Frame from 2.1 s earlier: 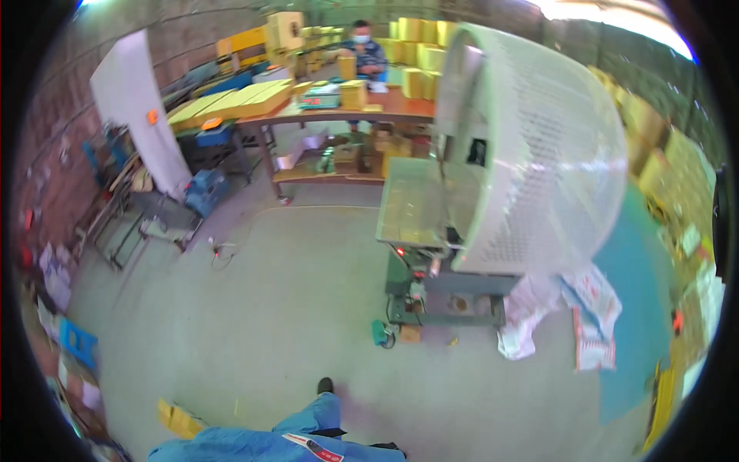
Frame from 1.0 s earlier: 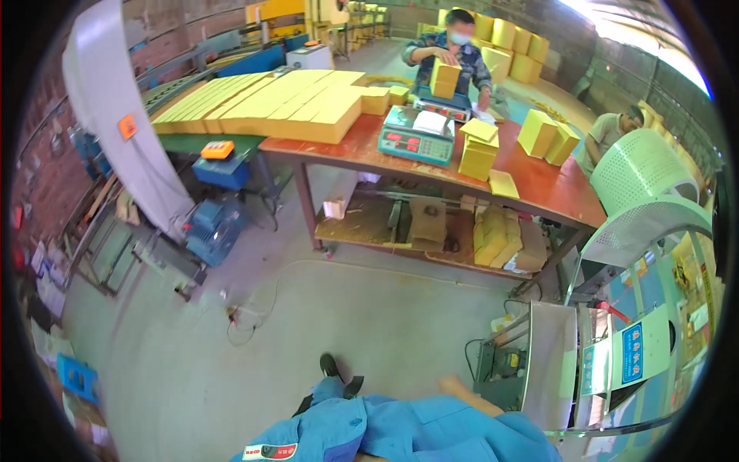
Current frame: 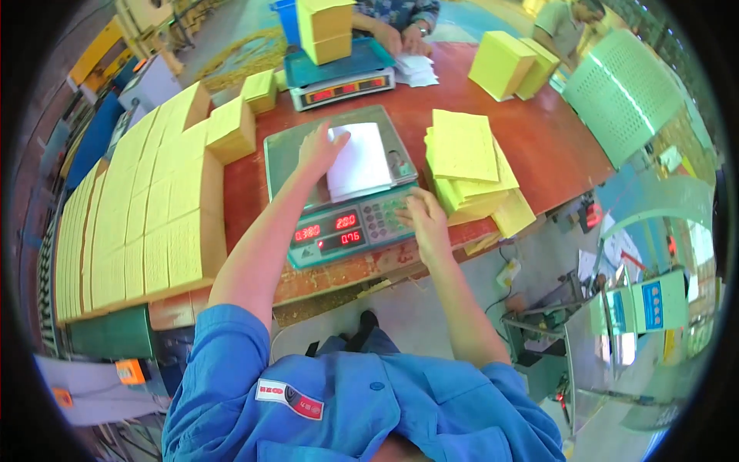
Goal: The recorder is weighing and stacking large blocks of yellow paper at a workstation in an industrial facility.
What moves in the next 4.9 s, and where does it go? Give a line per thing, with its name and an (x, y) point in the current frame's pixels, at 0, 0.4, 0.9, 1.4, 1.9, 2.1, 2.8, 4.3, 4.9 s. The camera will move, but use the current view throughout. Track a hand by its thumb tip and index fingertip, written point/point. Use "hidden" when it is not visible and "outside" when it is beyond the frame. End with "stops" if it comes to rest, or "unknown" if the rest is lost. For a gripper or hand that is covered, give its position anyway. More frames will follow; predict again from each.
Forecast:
stack of white paper slips: (358, 161) (370, 192) (365, 124) (354, 155) (359, 173) (403, 253) (515, 249) hidden hidden
yellow paper block: (194, 248) (194, 248) (194, 248) (194, 248) hidden hidden hidden (210, 260) (236, 303)
left hand: (343, 140)/(326, 123) (367, 176)/(360, 149) (304, 137)/(283, 90) (340, 161)/(331, 131) (308, 164)/(315, 136) (318, 218)/(330, 190) (396, 291)/(386, 283) (210, 242)/(190, 228) (220, 299)/(201, 278)
right hand: (410, 201)/(407, 194) (381, 202)/(379, 195) (390, 153)/(397, 135) (380, 155)/(399, 133) (367, 176)/(389, 158) (388, 269)/(402, 244) (522, 262)/(524, 260) (362, 346)/(358, 340) (260, 327)/(252, 310)

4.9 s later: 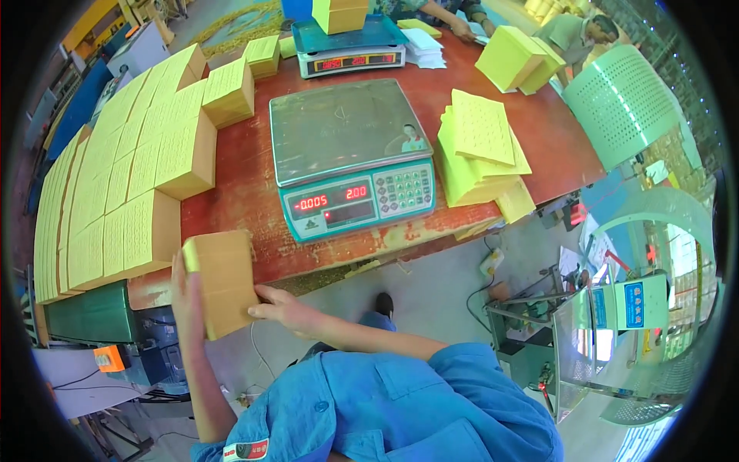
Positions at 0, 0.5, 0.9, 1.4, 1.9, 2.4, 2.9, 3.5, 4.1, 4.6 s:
yellow paper block: (222, 283) (318, 90) (319, 109) (319, 115) (325, 118) stops
yellow paper block: (186, 156) (186, 156) (186, 156) (188, 161) (219, 234) (227, 273) (232, 284) (210, 278) (313, 62) (322, 64)
left hand: (205, 278)/(184, 254) (289, 100)/(310, 79) (279, 166)/(319, 153) (206, 158)/(177, 142) (232, 265)/(226, 213) (209, 314)/(229, 296) (220, 314)/(221, 295) (181, 313)/(195, 285) (277, 35)/(287, 49) (282, 40)/(290, 58)
right hand: (250, 309)/(239, 290) (330, 122)/(332, 69) (339, 129)/(333, 95) (335, 143)/(325, 110) (225, 203)/(208, 164) (243, 270)/(244, 238) (254, 285)/(259, 256) (281, 252)/(283, 233) (362, 57)/(348, 71) (366, 71)/(353, 76)

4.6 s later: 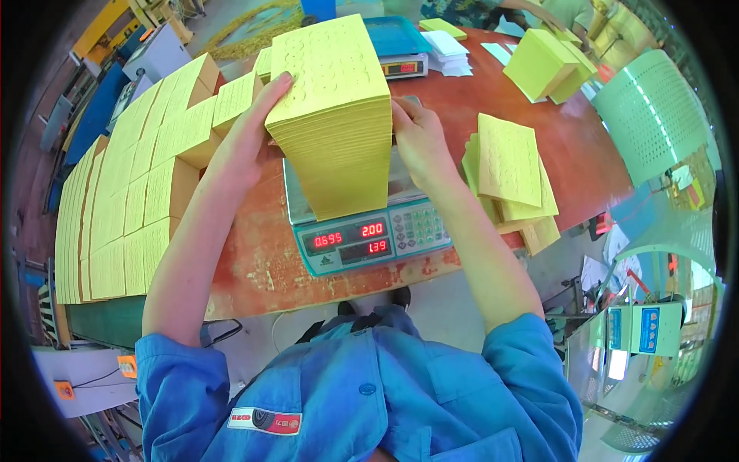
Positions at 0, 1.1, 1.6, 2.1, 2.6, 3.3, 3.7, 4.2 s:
yellow paper block: (349, 191) (346, 177) stops
left hand: (283, 77)/(298, 89) (273, 136)/(298, 122) (260, 152)/(273, 140) (231, 291)/(237, 285) (246, 318)/(253, 319) (323, 342)/(328, 336) (359, 304)/(363, 293) (457, 166)/(454, 171)
right hand: (385, 102)/(371, 105) (384, 121)/(371, 104) (428, 124)/(420, 94) (408, 283)/(376, 268) (540, 388)/(509, 405) (484, 361)/(472, 356) (448, 358)/(435, 352) (460, 320)/(450, 311)

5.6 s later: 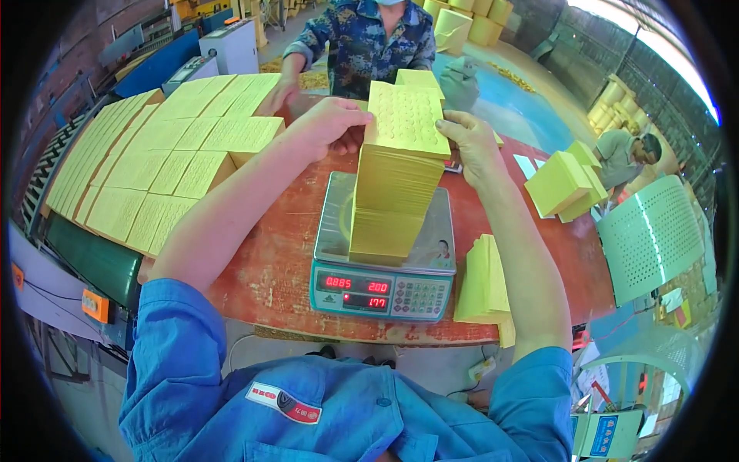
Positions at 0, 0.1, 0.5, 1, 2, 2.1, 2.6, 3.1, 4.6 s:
thin sheaf of yellow paper: (406, 118) (409, 119) (403, 126) (398, 128) hidden hidden hidden (408, 123) (488, 271)
left hand: (371, 114)/(367, 125) (374, 116)/(370, 126) (371, 120)/(364, 132) (368, 123)/(362, 137) (252, 279)/(253, 292) (249, 276)/(250, 289) (260, 284)/(266, 288) (397, 156)/(404, 131) (456, 326)/(474, 307)
right hand: (437, 123)/(438, 116) (439, 125)/(441, 117) (438, 135)/(443, 125) (432, 138)/(437, 127) (404, 346)/(399, 341) (400, 348)/(393, 342) (412, 392)/(404, 385) (412, 394)/(406, 387) (510, 289)/(510, 260)

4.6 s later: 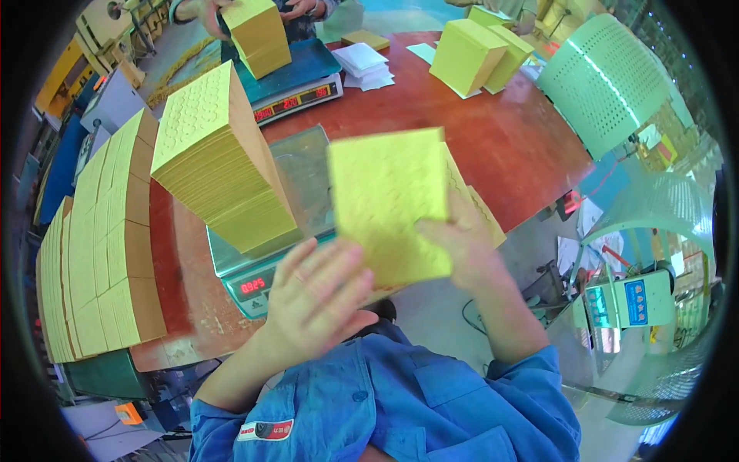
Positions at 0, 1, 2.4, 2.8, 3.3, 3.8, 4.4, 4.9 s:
yellow paper block: (252, 217) (252, 217) (245, 272) (246, 261) (535, 161) (528, 156) (548, 139) (562, 119)
yellow paper block: (208, 144) (208, 144) (210, 196) (187, 204) (513, 86) (518, 117) (553, 101) (566, 87)
thin sheaf of yellow paper: (389, 208) (430, 189) stops
left hand: (361, 305)/(363, 279) (170, 306)/(170, 293) (173, 158)/(199, 162) (138, 184)/(166, 172) outside (525, 99)/(515, 107) (555, 89)/(540, 96) (574, 76)/(544, 72)
right hand: (421, 224)/(411, 183) (483, 170)/(486, 134) (302, 267)/(287, 265) (271, 265)/(260, 264) (537, 163)/(512, 140) (540, 153)/(527, 149) (538, 181)/(544, 171) (534, 182)/(538, 174)

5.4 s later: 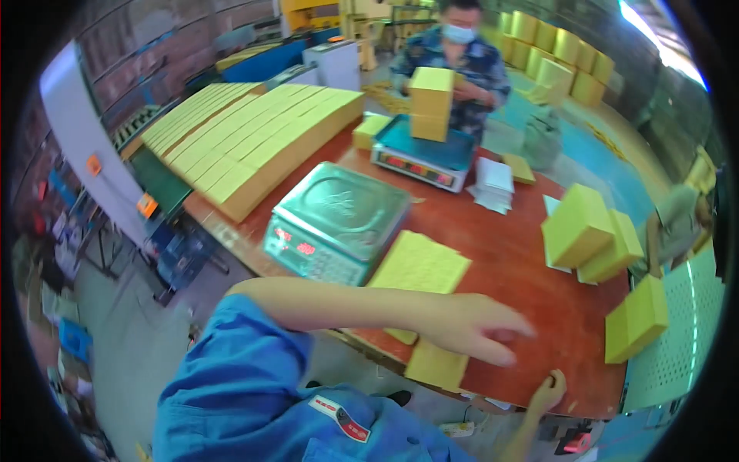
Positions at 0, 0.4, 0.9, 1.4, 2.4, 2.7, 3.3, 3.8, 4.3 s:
yellow paper block: (237, 191) (237, 191) (237, 191) (232, 202) (228, 208) (294, 174) (324, 186) (334, 193) (334, 193)
yellow paper block: (263, 159) (263, 159) (263, 159) (263, 159) (263, 159) (263, 159) (263, 159) (264, 167) (235, 197)
left hand: (505, 362)/(524, 334) (187, 277)/(192, 270) (226, 189)/(221, 175) (242, 194)/(240, 175) (217, 202)/(235, 201) (267, 173)/(293, 173) (290, 211)/(314, 228) (278, 159)/(269, 143) (241, 225)/(255, 194)
right hand: (550, 380)/(554, 374) (310, 342)/(304, 336) (258, 321)/(260, 319) (242, 294)/(244, 293) (209, 239)/(232, 221) (263, 197)/(279, 157) (310, 204)/(320, 170) (260, 208)/(268, 172) (229, 203)/(239, 180)

